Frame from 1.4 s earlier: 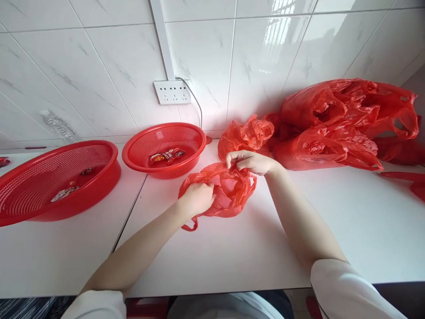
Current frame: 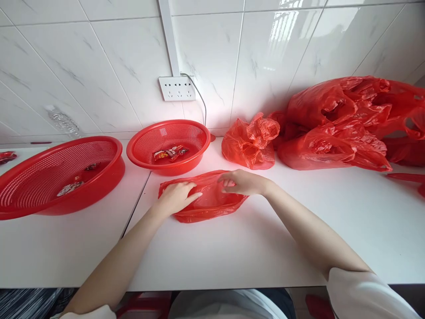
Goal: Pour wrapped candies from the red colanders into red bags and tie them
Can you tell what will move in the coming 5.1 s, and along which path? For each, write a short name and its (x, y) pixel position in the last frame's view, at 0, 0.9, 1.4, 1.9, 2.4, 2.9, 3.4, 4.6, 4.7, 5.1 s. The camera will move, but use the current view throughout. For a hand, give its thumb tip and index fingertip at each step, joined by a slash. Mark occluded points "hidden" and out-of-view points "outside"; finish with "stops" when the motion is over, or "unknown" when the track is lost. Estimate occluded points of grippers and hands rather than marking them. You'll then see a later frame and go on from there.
red plastic colander: (169, 147) (169, 142) (182, 135) (196, 133) (190, 134) (195, 134) (197, 134) (193, 135) stops
black and white wrapped candy: hidden hidden hidden (203, 172) (204, 170) (211, 193) stops
red candy with round white label: hidden hidden hidden hidden hidden hidden (206, 174) (206, 156) (203, 159) (204, 199)
left hand: (201, 193)/(198, 186) (181, 178)/(182, 177) (187, 182)/(188, 183) (193, 185)/(196, 181) (192, 184)/(195, 180) (193, 185)/(196, 177) (192, 185)/(196, 176) (192, 184)/(197, 175) (192, 184)/(197, 176) (192, 184)/(197, 180)
right hand: (225, 191)/(219, 185) (206, 168)/(204, 169) (211, 167)/(209, 166) (209, 173)/(204, 172) (208, 171)/(204, 171) (208, 176)/(203, 165) (207, 175)/(202, 166) (206, 166)/(208, 165) (205, 168)/(207, 167) (211, 172)/(207, 175)

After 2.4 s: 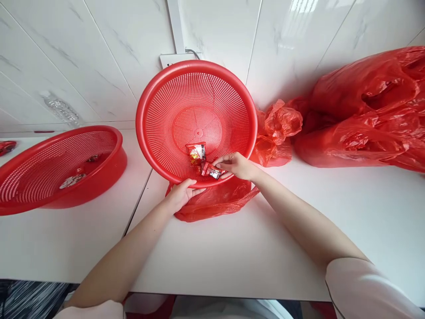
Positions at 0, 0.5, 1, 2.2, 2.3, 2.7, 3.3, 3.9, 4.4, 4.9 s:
red plastic colander: (197, 124) (203, 124) (205, 124) (200, 126) (200, 126) (200, 125) (207, 126) (203, 126) (209, 124) (208, 125)
black and white wrapped candy: (214, 171) (223, 201) stops
red candy with round white label: hidden hidden (214, 170) (214, 150) (212, 154) (212, 200) stops
red candy with lettering: hidden hidden hidden hidden hidden hidden (223, 167) (226, 194) stops
dark brown wrapped candy: hidden (203, 166) (203, 166) (203, 166) (203, 166) (203, 166) (203, 166) (203, 166) (209, 164) (211, 157)
right hand: (215, 167)/(211, 167) (215, 172)/(209, 159) (214, 171)/(208, 160) (214, 162)/(216, 161) (213, 165)/(215, 163) (219, 169)/(215, 171) (221, 166)/(215, 166) (218, 174)/(214, 174) (216, 165)/(210, 164) (216, 161)/(215, 157)

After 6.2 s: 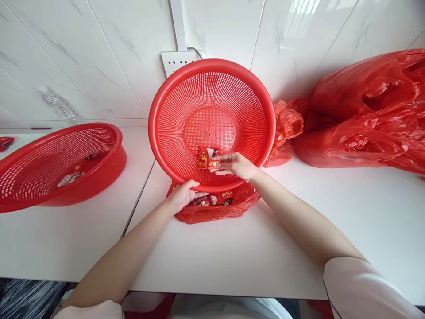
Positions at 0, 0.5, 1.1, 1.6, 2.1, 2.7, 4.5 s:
red plastic colander: (212, 126) (207, 126) (212, 127) (207, 133) (208, 136) (190, 137) outside
small red and orange candy: (213, 165) (226, 201) (226, 201) (226, 201) (226, 201) (226, 201) hidden
gold wrapped candy: (203, 160) (203, 160) (203, 176) hidden hidden hidden hidden
red and white candy packet: (210, 153) (210, 153) (211, 174) (218, 156) (219, 163) (205, 195) hidden
left hand: (200, 183)/(206, 175) (200, 182)/(206, 174) (201, 184)/(207, 176) (197, 180)/(205, 177) (192, 175)/(202, 175) (189, 166)/(200, 176) unknown
right hand: (215, 166)/(210, 161) (214, 169)/(207, 170) (205, 186)/(201, 173) (222, 153)/(216, 152) (221, 166)/(216, 160) (220, 191)/(208, 180) (86, 213)/(88, 197)

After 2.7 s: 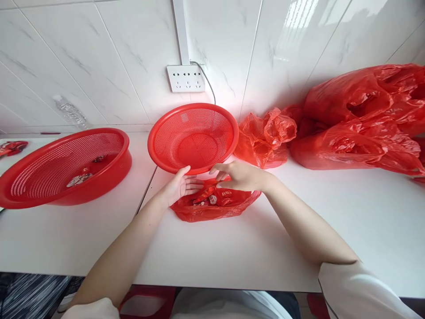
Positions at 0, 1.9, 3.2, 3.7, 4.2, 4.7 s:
red plastic bag: (214, 202) (214, 202) (213, 192) (227, 165) (221, 177) (219, 185)
red plastic colander: (193, 139) (16, 209) (47, 180) stops
right hand: (220, 189)/(209, 179) (101, 206)/(103, 192) (266, 160)/(264, 155) (268, 120)/(269, 99) (244, 146)/(231, 129) (241, 173)/(227, 173)

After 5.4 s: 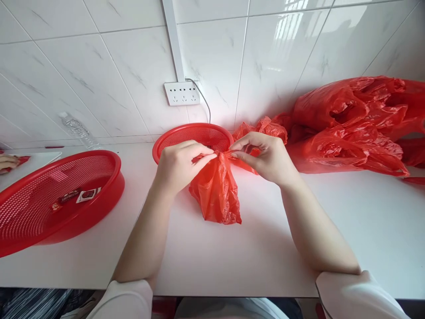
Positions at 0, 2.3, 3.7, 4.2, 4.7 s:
red plastic bag: (216, 188) (420, 188) stops
red plastic bag: (271, 129) (271, 129) (235, 172) (251, 226) (238, 190)
left hand: (212, 155)/(213, 157) (193, 198)/(191, 205) (210, 201)/(202, 171) (258, 208)/(269, 209) unknown
right hand: (237, 153)/(233, 151) (336, 171)/(333, 167) (284, 176)/(274, 172) (268, 192)/(248, 180) (279, 167)/(269, 159)

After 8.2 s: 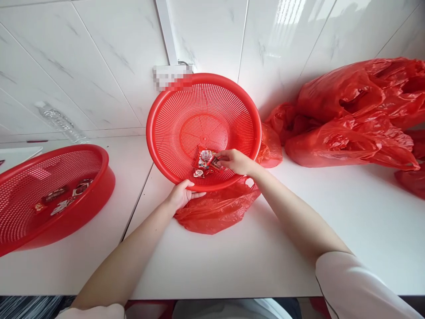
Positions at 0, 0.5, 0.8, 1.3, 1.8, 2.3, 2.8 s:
dark wrapped candy: (217, 164) (215, 172) (209, 207) stops
small red wrapped candy: hidden hidden hidden (224, 175) (222, 175) (220, 174) (222, 199)
right hand: (218, 164)/(211, 162) (217, 169)/(209, 167) (219, 162)/(215, 162) (223, 174)/(217, 175) (216, 182)/(216, 178) (219, 175)/(212, 175) (214, 173)/(209, 176)

